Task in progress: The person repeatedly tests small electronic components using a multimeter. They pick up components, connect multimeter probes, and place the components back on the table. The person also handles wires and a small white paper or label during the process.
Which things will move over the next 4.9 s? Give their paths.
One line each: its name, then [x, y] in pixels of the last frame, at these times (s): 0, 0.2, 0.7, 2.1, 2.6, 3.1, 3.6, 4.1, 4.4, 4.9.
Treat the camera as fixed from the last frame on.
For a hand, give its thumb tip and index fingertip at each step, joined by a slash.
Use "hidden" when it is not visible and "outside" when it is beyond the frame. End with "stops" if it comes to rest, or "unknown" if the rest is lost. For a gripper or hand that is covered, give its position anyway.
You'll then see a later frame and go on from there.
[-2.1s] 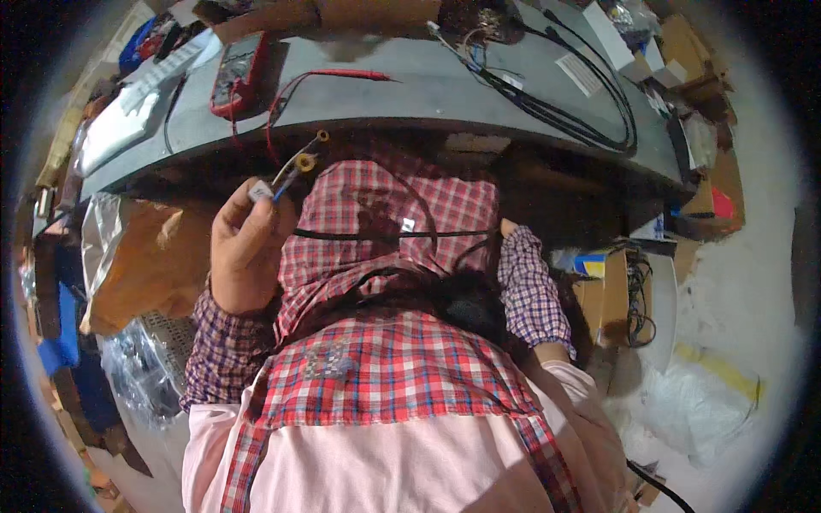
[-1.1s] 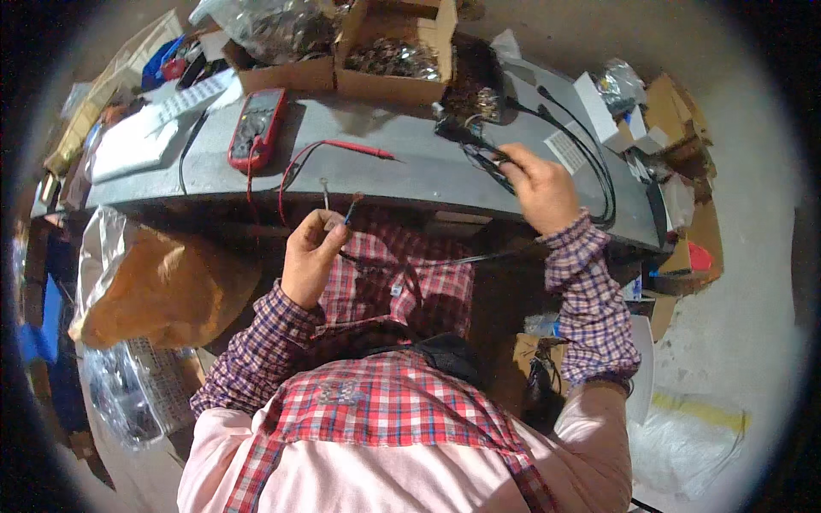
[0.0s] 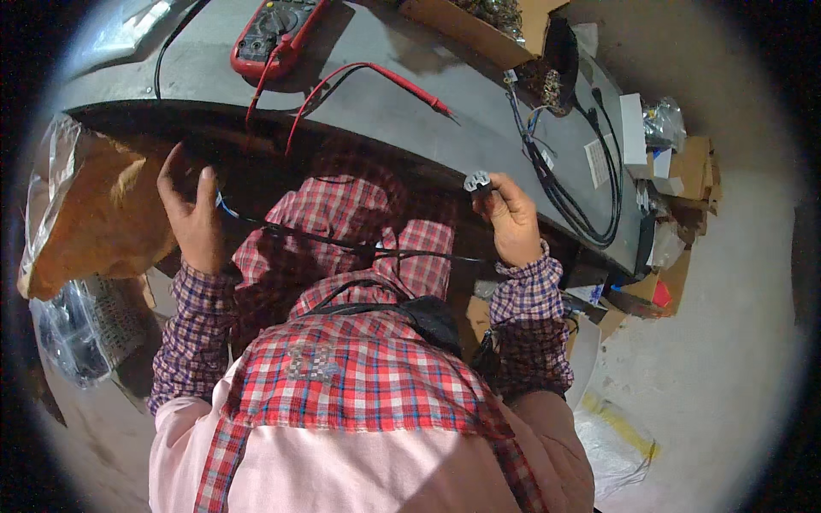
black power cord with ring terminals: [410, 253] [431, 254] [433, 251] [455, 261] [451, 254] [438, 265] [522, 230] [487, 219] [500, 211] [502, 220]
red multimeter probe: [417, 91] [417, 91] [417, 91] [440, 102] [440, 91] [431, 72] [408, 84] stops
black multimeter probe: [195, 10] [195, 10] [195, 10] [195, 10] [195, 10] [195, 10] [193, 3] outside [198, 20] [221, 100]
left hand: [211, 170]/[193, 150] [384, 196]/[386, 148] [462, 199]/[460, 179] [429, 105]/[437, 95] [429, 92]/[431, 86] [413, 84]/[430, 54] [202, 20]/[198, 5] [188, 17]/[178, 14] [185, 45]/[196, 33] [218, 113]/[228, 108]
right hand: [487, 193]/[475, 182] [478, 193]/[466, 182] [468, 202]/[459, 185] [483, 127]/[484, 116] [476, 114]/[477, 103] [471, 106]/[484, 74] [276, 224]/[274, 205] [256, 190]/[247, 185] [299, 138]/[285, 138] [303, 122]/[288, 110]

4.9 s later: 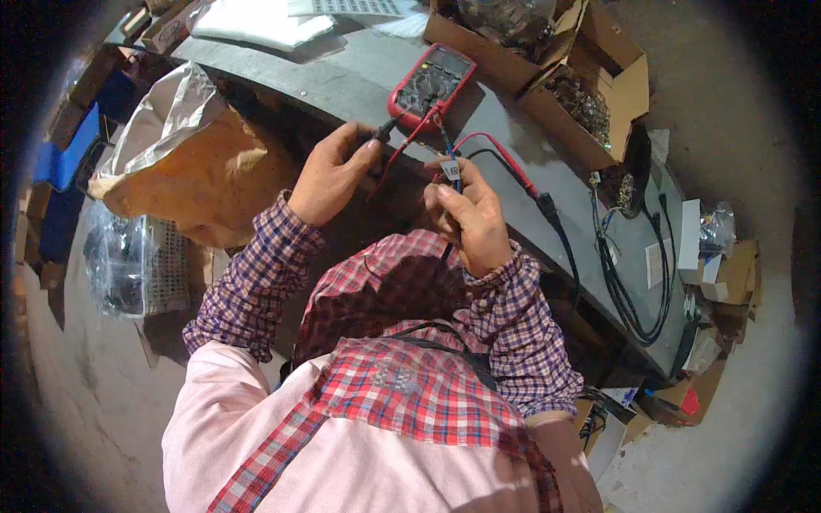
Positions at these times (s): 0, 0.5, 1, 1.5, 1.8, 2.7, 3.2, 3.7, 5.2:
black power cord with ring terminals: [576, 289] [578, 287] [579, 278] [585, 274] [586, 272] [589, 269] [594, 267] [598, 258] [510, 243]
black multimeter probe: [381, 133] [383, 144] [381, 151] [377, 151] [372, 149] [368, 147] [368, 148] [366, 147] [355, 31]
left hand: [377, 143]/[382, 142] [374, 156]/[371, 149] [374, 161]/[373, 155] [367, 160]/[369, 154] [365, 159]/[365, 154] [363, 157]/[363, 151] [364, 152]/[366, 149] [367, 146]/[366, 144] [350, 39]/[351, 29]
right hand: [449, 178]/[437, 163] [439, 178]/[423, 180] [432, 178]/[412, 186] [426, 184]/[409, 192] [424, 182]/[407, 188] [416, 184]/[400, 190] [416, 185]/[397, 193] [417, 184]/[402, 194] [574, 191]/[576, 186]

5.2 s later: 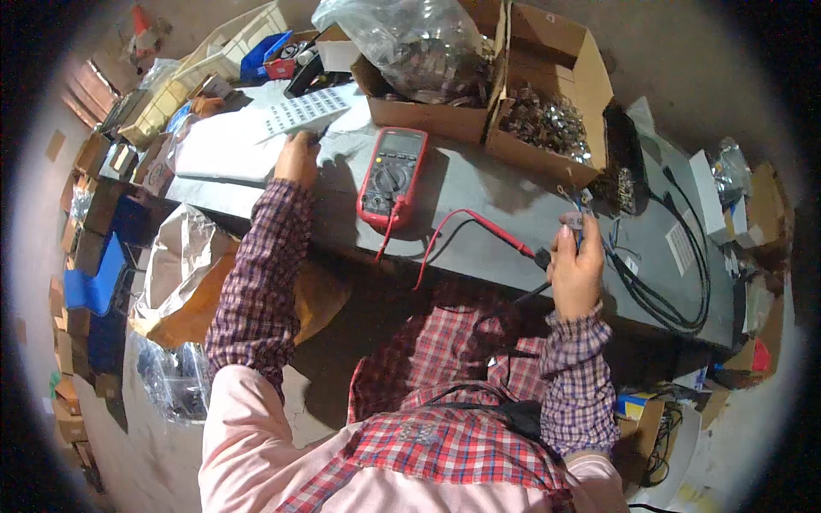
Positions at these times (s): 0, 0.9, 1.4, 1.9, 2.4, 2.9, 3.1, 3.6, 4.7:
black power cord with ring terminals: [513, 305] [489, 334] [637, 445] [596, 452] hidden hidden hidden hidden hidden
black power cord with ring terminals: [680, 321] [680, 321] [680, 321] [680, 321] [680, 321] [694, 336] [699, 334] [704, 342] [679, 341]
red multimeter probe: [508, 237] [522, 240] [506, 161] [469, 162] [464, 163] [473, 172] [490, 181] [476, 184] [476, 184]
left hand: [314, 146]/[312, 136] [498, 232]/[515, 215] [490, 172]/[497, 157] [464, 167]/[464, 155] [460, 172]/[463, 157] [470, 181]/[475, 160] [496, 184]/[502, 165] [640, 190]/[645, 192] [542, 293]/[554, 294]
right hand: [562, 230]/[564, 222] [545, 257]/[562, 243] [697, 388]/[703, 389] [581, 469]/[597, 462] [674, 319]/[677, 311] [642, 282]/[647, 272] [660, 272]/[662, 262] [675, 304]/[676, 295] [623, 327]/[618, 317]

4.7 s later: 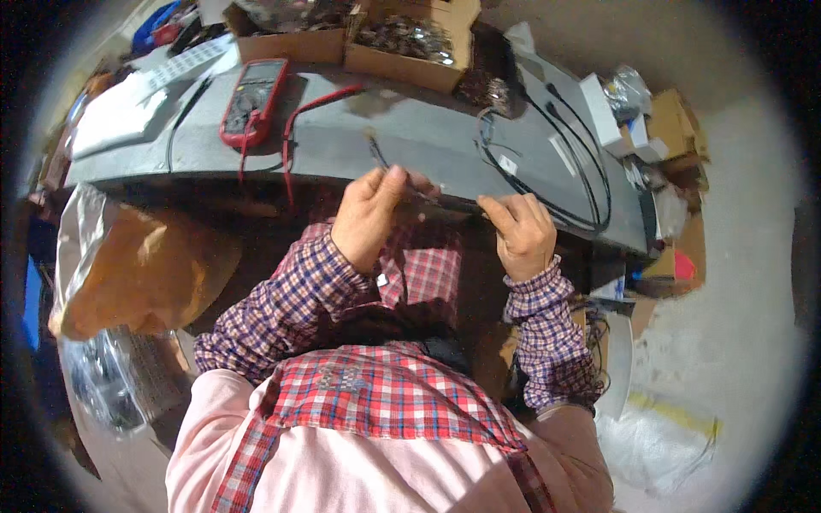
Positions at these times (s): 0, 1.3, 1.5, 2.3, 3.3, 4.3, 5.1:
black power cord with ring terminals: [577, 227] [295, 271] [229, 227] [290, 233] [301, 245] [456, 265] [459, 256]
white sheet of printed labels: [187, 63] [187, 63] [187, 63] [187, 63] [172, 70] [194, 155] [159, 132]
small white label: hidden hidden hidden hidden hidden [240, 157] [284, 124]
left hand: [396, 173]/[413, 177] [195, 202]/[224, 188] [174, 186]/[193, 170] [184, 117]/[178, 110] [151, 86]/[132, 94] [221, 174]/[216, 162] [150, 133]/[155, 115]
right hand: [505, 210]/[495, 198] [266, 219]/[261, 208] [219, 213]/[220, 184] [260, 147]/[268, 140] [262, 178]/[255, 177] [238, 171]/[243, 159] [300, 115]/[296, 123]

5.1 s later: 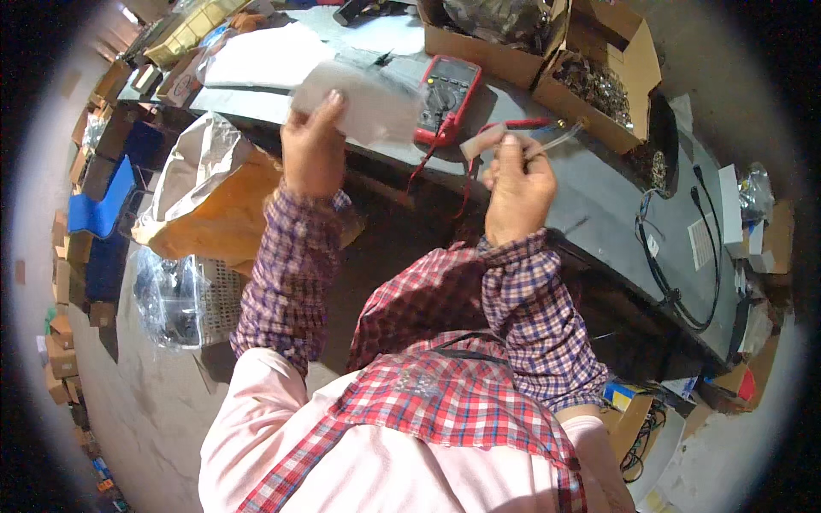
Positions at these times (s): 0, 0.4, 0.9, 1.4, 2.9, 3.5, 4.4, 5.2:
black power cord with ring terminals: [603, 326] [609, 336] [624, 320] [620, 336] [631, 323] [628, 329] [631, 335] [632, 336]
white sheet of printed labels: [359, 103] [322, 15] [343, 42] stops
small white label: [482, 141] [474, 150] [459, 159] [465, 161] [462, 165] [465, 160] [458, 161] [452, 154]
left hand: [331, 95]/[335, 77] [302, 33]/[291, 43] [447, 165]/[447, 160] [458, 165]/[456, 170] [445, 174]/[459, 161] [453, 167]/[461, 169] [448, 168]/[451, 169] [447, 157]/[445, 156]
right hand: [502, 138]/[494, 145] [503, 145]/[494, 150] [477, 151]/[470, 159] [500, 177]/[499, 162] [475, 178]/[472, 182] [470, 176]/[467, 181] [466, 174]/[461, 183] [462, 163]/[460, 172]

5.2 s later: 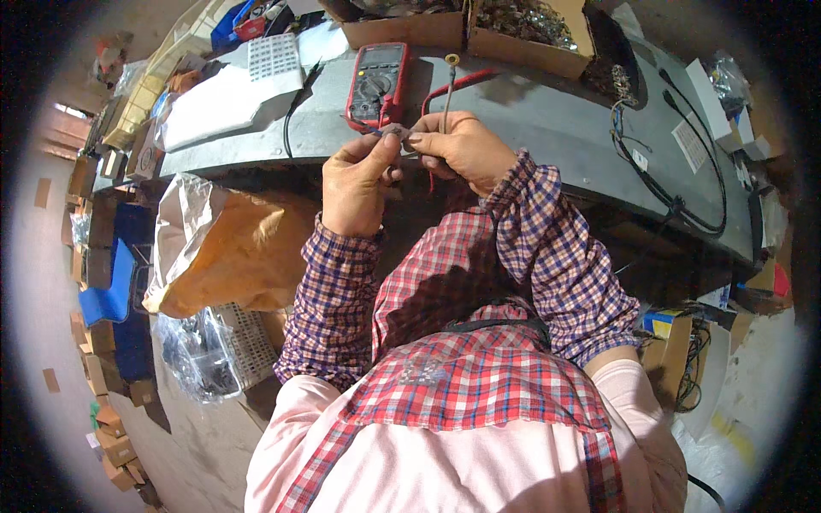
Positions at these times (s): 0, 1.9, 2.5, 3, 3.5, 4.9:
black power cord with ring terminals: [638, 256] [527, 258] [513, 242] [548, 257] [552, 254] [542, 257]
red multimeter probe: [468, 81] [468, 81] [468, 81] [475, 81] [485, 97] [492, 103]
small white label: [395, 133] [315, 241] hidden hidden hidden hidden
left hand: [390, 137]/[391, 138] [282, 227]/[294, 220] [454, 94]/[455, 65] [474, 91]/[474, 80] [502, 108]/[501, 94] [503, 112]/[504, 101]
right hand: [407, 138]/[408, 147] [705, 199]/[700, 188] [560, 163]/[551, 154] [564, 156]/[550, 152] [562, 119]/[562, 111] [535, 113]/[536, 99]

